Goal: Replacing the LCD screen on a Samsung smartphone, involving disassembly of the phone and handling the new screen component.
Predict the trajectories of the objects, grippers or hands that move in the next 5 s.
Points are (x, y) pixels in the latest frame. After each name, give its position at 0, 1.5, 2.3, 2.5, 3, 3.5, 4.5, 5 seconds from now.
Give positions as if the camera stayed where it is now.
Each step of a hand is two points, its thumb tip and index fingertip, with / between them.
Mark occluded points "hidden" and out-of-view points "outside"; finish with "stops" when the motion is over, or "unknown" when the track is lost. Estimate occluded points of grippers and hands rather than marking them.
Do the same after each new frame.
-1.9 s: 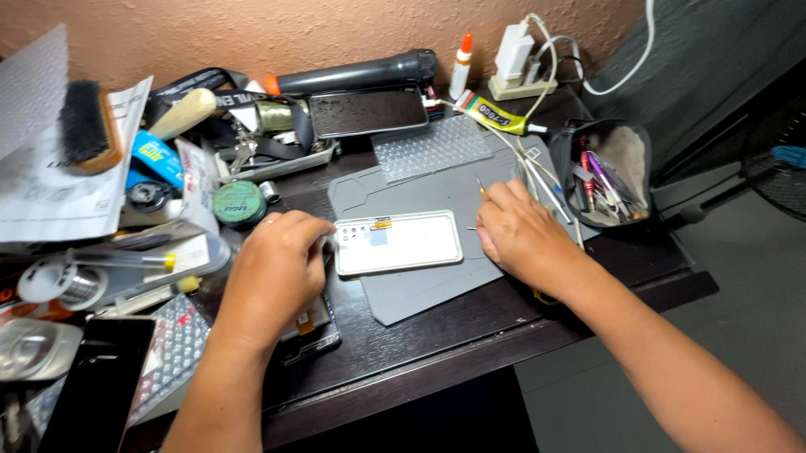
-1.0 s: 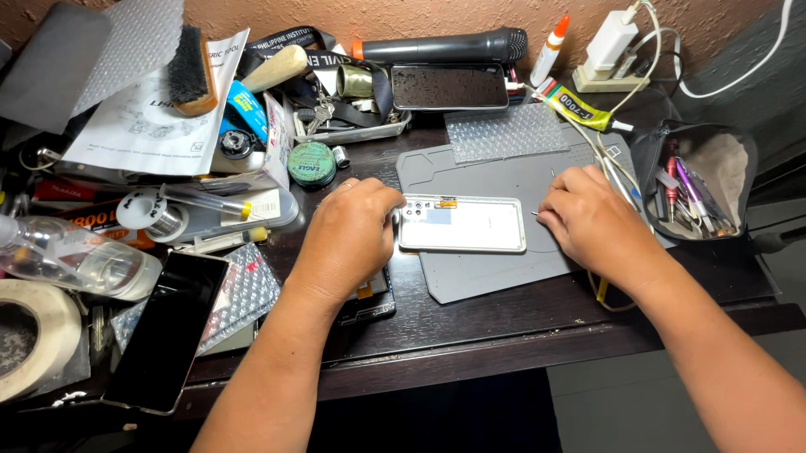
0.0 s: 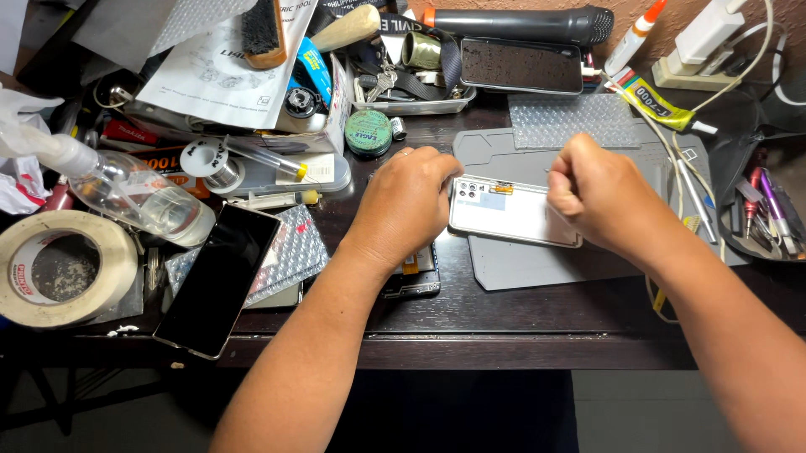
left hand: (442, 184)/(456, 184) (494, 180)/(499, 180) (496, 185)/(499, 181) (491, 175)/(493, 178) (491, 173)/(492, 179) (491, 172)/(491, 177) (494, 181)/(496, 182) (495, 180)/(496, 182)
right hand: (572, 192)/(565, 187) (518, 196)/(519, 161) (516, 188)/(520, 160) (519, 181)/(518, 168) (513, 176)/(510, 174) stops

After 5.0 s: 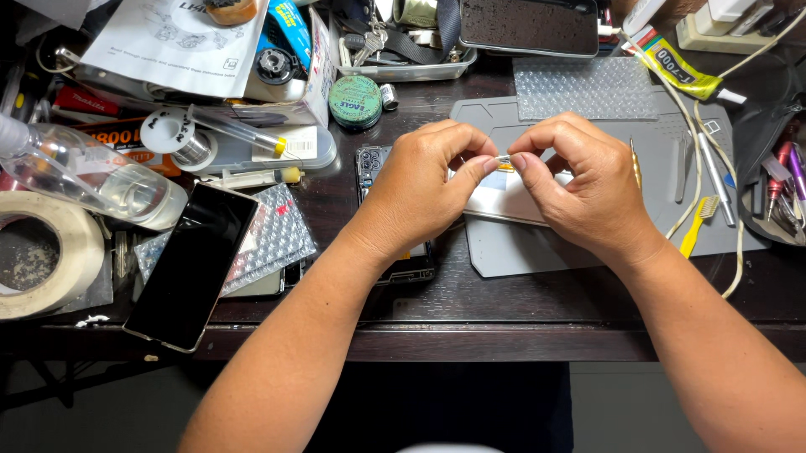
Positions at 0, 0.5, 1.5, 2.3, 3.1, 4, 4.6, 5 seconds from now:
white phone back cover: (514, 198) (514, 198) (514, 198) (514, 198) (493, 197) stops
left hand: (494, 156)/(496, 158) (502, 157)/(507, 158) (488, 135)/(487, 151) (489, 142)/(488, 155) (448, 143)/(467, 130) (453, 147)/(466, 138) (448, 146)/(464, 140) (447, 146)/(464, 139)
right hand: (517, 151)/(515, 153) (518, 149)/(519, 144) (503, 155)/(502, 144) (508, 150)/(507, 149) (495, 156)/(503, 159) (497, 156)/(498, 160) (495, 152)/(492, 146) (494, 155)/(491, 162)

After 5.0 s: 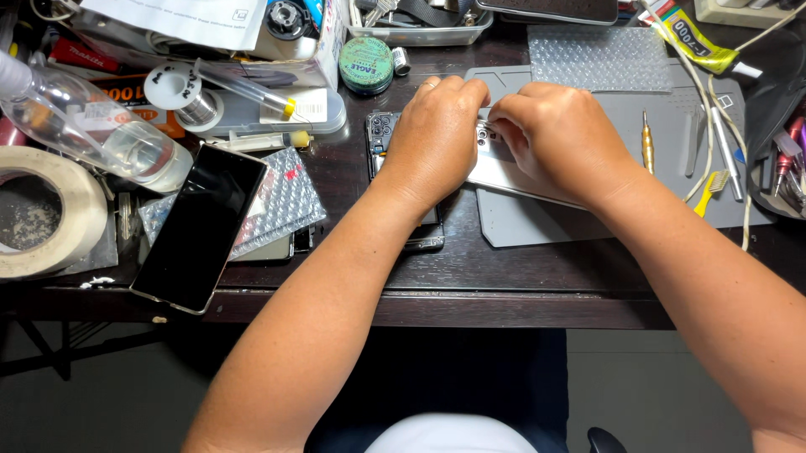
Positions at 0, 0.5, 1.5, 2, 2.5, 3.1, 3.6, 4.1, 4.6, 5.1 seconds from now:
white phone back cover: (509, 170) (511, 170) (515, 171) (511, 171) (507, 151) (494, 162) (496, 165) (496, 165) (491, 162) (488, 151)
left hand: (462, 115)/(479, 108) (465, 118)/(475, 112) (461, 116)/(480, 106) (470, 118)/(481, 100) (523, 106)/(511, 107) (490, 129)/(490, 134) (494, 128)/(490, 135) (494, 126)/(492, 132) (489, 124)/(490, 125) (501, 127)/(518, 68)
right hand: (509, 125)/(506, 132) (498, 122)/(505, 124) (510, 121)/(507, 117) (510, 119)/(511, 114) (530, 108)/(520, 113) (521, 93)/(511, 113) (518, 102)/(510, 119) (517, 108)/(507, 122) (521, 107)/(505, 110) (531, 101)/(520, 93)

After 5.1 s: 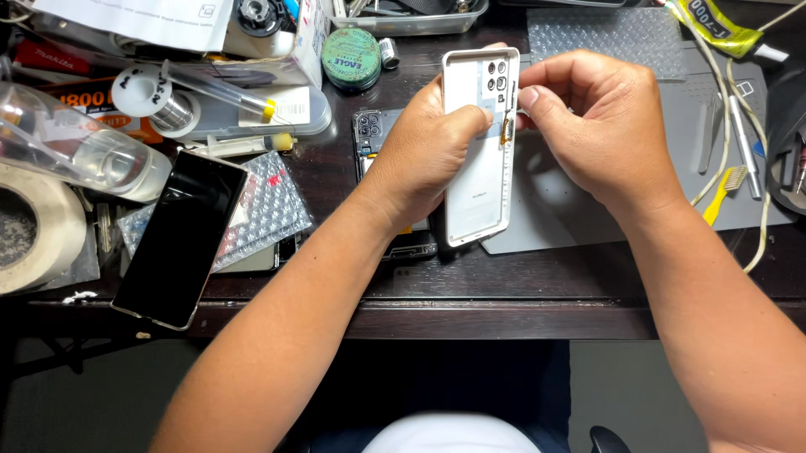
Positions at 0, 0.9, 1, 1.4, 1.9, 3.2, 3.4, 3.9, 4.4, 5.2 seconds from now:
white phone back cover: (480, 148) (484, 150) (484, 149) (486, 152) (485, 148) (476, 157) (472, 161) (471, 171) (459, 180) (467, 179)
small thin phone side button: (518, 91) (511, 87) (511, 85) (511, 88) (512, 86) (493, 124) hidden hidden hidden (530, 100)
left hand: (492, 122)/(511, 56) (489, 117)/(514, 63) (489, 115)/(514, 65) (492, 115)/(513, 54) (485, 118)/(516, 57) (485, 112)/(493, 94) (468, 101)/(477, 106) (466, 117)/(475, 116) (465, 129)/(472, 126) (475, 120)/(490, 125)
right hand: (525, 93)/(513, 85) (511, 95)/(512, 83) (509, 95)/(511, 85) (521, 94)/(506, 84) (514, 92)/(512, 89) (517, 99)/(514, 98) (497, 122)/(499, 122) (491, 125)/(503, 134) (489, 142)/(499, 148) (539, 103)/(527, 89)

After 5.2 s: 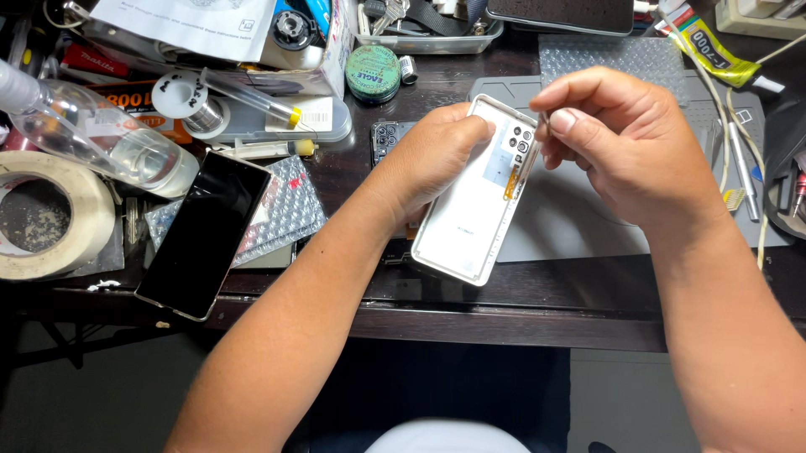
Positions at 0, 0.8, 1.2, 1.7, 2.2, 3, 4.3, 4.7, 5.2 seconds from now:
white phone back cover: (479, 190) (462, 191) (455, 187) (447, 194) (447, 194) (446, 194) (450, 195) (448, 192) (448, 188)
small thin phone side button: (543, 118) (528, 164) (519, 171) (514, 187) (511, 193) hidden hidden hidden hidden
left hand: (489, 135)/(503, 140) (505, 142)/(528, 127) (501, 142)/(481, 128) (490, 136)/(508, 126) (485, 134)/(507, 122) (487, 136)/(508, 121) (489, 138)/(506, 124) (489, 129)/(503, 128) (481, 127)/(499, 122)
right hand: (551, 122)/(540, 108) (541, 161)/(528, 157) (526, 172)/(519, 170) (524, 192)/(515, 190) (518, 189)/(512, 192) (514, 194)/(503, 193) (513, 202)/(526, 197) (501, 191)/(527, 191) (512, 189)/(525, 190)

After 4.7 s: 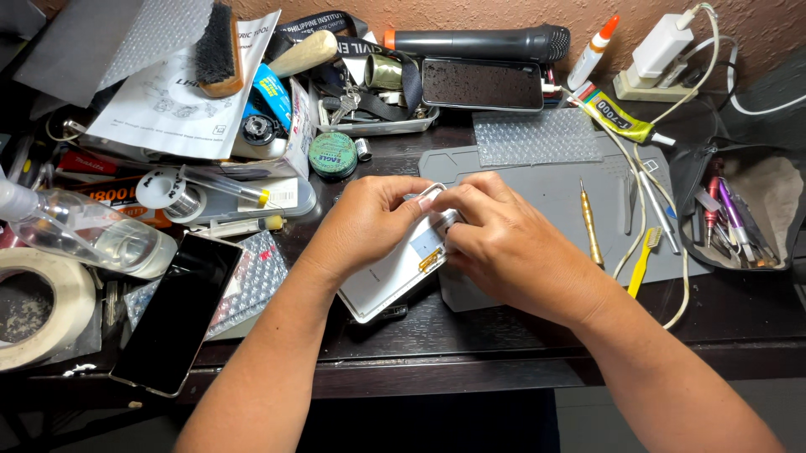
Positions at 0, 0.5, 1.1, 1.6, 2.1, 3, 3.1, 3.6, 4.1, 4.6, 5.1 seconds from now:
white phone back cover: (402, 254) (402, 250) (401, 250) (401, 250) (399, 240) (402, 230) (405, 227) (420, 238) (417, 236) (412, 199) (447, 233)
left hand: (429, 199)/(443, 196) (423, 198)/(440, 191) (424, 197)/(439, 192) (424, 199)/(439, 192) (418, 190)/(430, 175) (408, 176)/(420, 158) (401, 174)/(410, 156) (416, 186)/(423, 173) (413, 182)/(418, 169) (381, 167)/(373, 146) (397, 177)/(410, 156)
right hand: (444, 251)/(464, 250) (455, 248)/(463, 248) (464, 256)/(454, 243) (454, 260)/(452, 255) (455, 246)/(454, 233) (461, 219)/(449, 200) (473, 196)/(463, 183) (442, 212)/(448, 217) (428, 222)/(430, 219) (446, 194)/(432, 179) (471, 198)/(443, 190)

